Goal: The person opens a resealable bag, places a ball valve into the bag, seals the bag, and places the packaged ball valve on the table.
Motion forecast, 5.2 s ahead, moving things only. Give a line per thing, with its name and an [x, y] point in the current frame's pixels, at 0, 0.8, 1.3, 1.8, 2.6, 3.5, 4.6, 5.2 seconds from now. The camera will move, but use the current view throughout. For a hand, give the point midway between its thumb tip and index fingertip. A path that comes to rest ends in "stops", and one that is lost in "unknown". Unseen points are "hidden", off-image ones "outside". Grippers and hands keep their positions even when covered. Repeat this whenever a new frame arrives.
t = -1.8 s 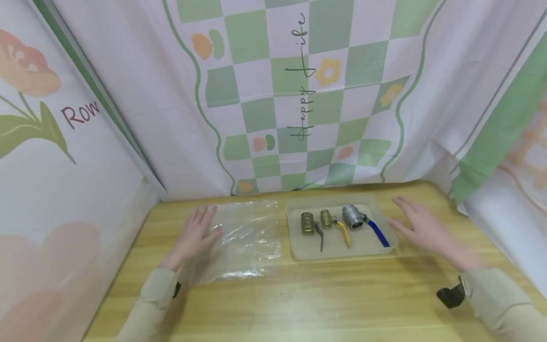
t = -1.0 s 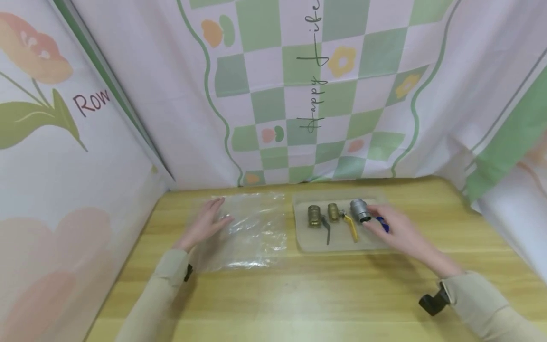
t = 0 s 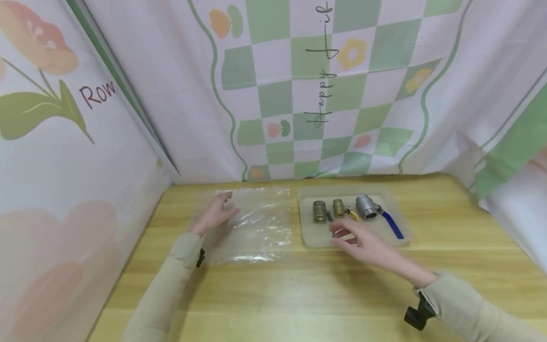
clear resealable plastic bag: [261, 224] [261, 224] [261, 224] [261, 224] [262, 225] [261, 227] [259, 232] [259, 237]
right hand: [342, 234] [314, 262] [304, 262] [302, 260] [305, 255] [300, 256] [301, 264] [304, 272]

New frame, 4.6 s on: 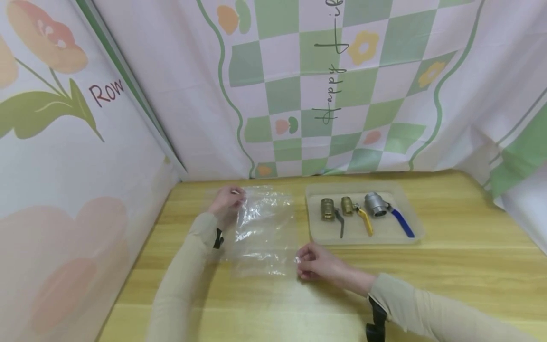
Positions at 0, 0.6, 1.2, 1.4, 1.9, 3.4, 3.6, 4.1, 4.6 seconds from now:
clear resealable plastic bag: [267, 230] [266, 235] [277, 243] [279, 248] [288, 254] [309, 280] [308, 281] stops
left hand: [255, 195] [248, 195] [254, 203] [257, 206] [261, 210] [286, 232] [292, 236] [295, 240] [295, 241]
right hand: [309, 262] [312, 271] [323, 281] [327, 285] [339, 287] [356, 233] [354, 233] [352, 234] [352, 237]

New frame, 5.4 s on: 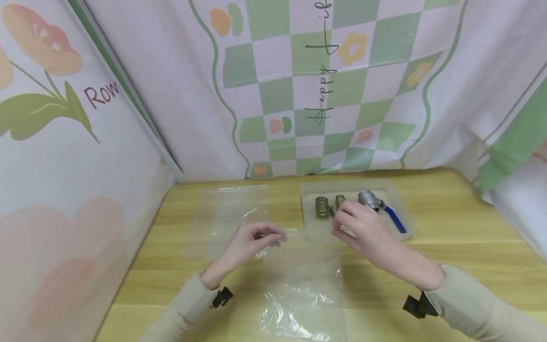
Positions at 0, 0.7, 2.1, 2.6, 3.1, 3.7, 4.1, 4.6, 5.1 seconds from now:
clear resealable plastic bag: [303, 279] [310, 268] [312, 268] [312, 270] stops
left hand: [294, 236] [298, 227] [302, 230] [302, 230] [304, 229] [305, 230] [304, 228] [301, 226] [304, 231]
right hand: [344, 228] [345, 219] [349, 218] [347, 221] [347, 216] [342, 221] [341, 220] [341, 228] [343, 233]

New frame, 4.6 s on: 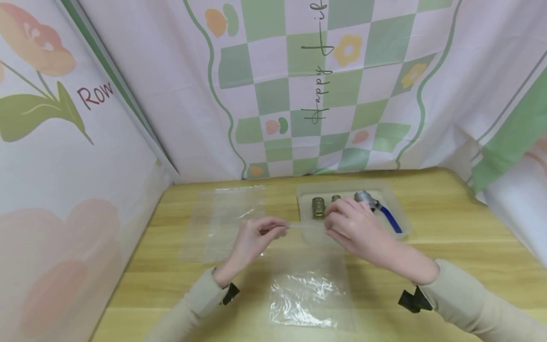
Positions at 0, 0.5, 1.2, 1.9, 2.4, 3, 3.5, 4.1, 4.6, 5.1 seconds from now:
left hand: [297, 227] [300, 231] [300, 234] [300, 238] [298, 238] [306, 234] [317, 239] [317, 242] stops
right hand: [337, 228] [339, 234] [343, 239] [350, 243] [346, 240] [342, 241] [338, 243] [336, 244] [340, 242] [342, 241]

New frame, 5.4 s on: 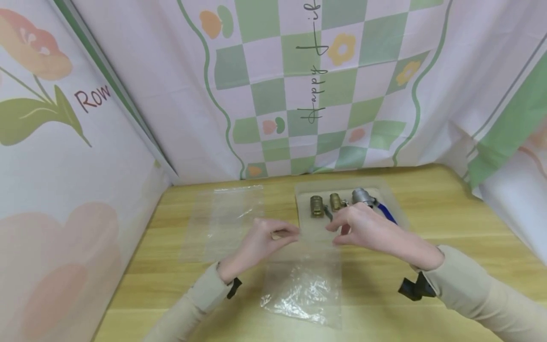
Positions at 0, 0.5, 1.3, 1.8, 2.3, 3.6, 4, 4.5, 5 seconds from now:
left hand: [309, 238] [304, 242] [298, 235] [299, 243] [301, 244] [303, 241] [304, 239] stops
right hand: [341, 237] [342, 237] [343, 235] [345, 233] [347, 231] [343, 238] [343, 237] [349, 222] [368, 202]

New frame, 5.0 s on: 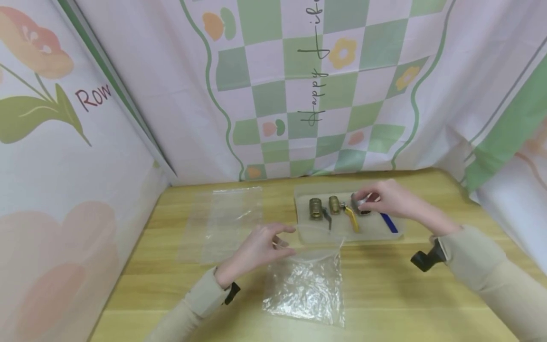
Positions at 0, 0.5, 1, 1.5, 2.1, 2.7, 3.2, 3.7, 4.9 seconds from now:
silver ball valve with blue handle: [365, 204] [365, 204] [365, 204] [365, 204] [364, 200] [359, 199] stops
right hand: [368, 204] [382, 196] [377, 195] [376, 197] [374, 201] [371, 202] [371, 202] [373, 206] [372, 195]

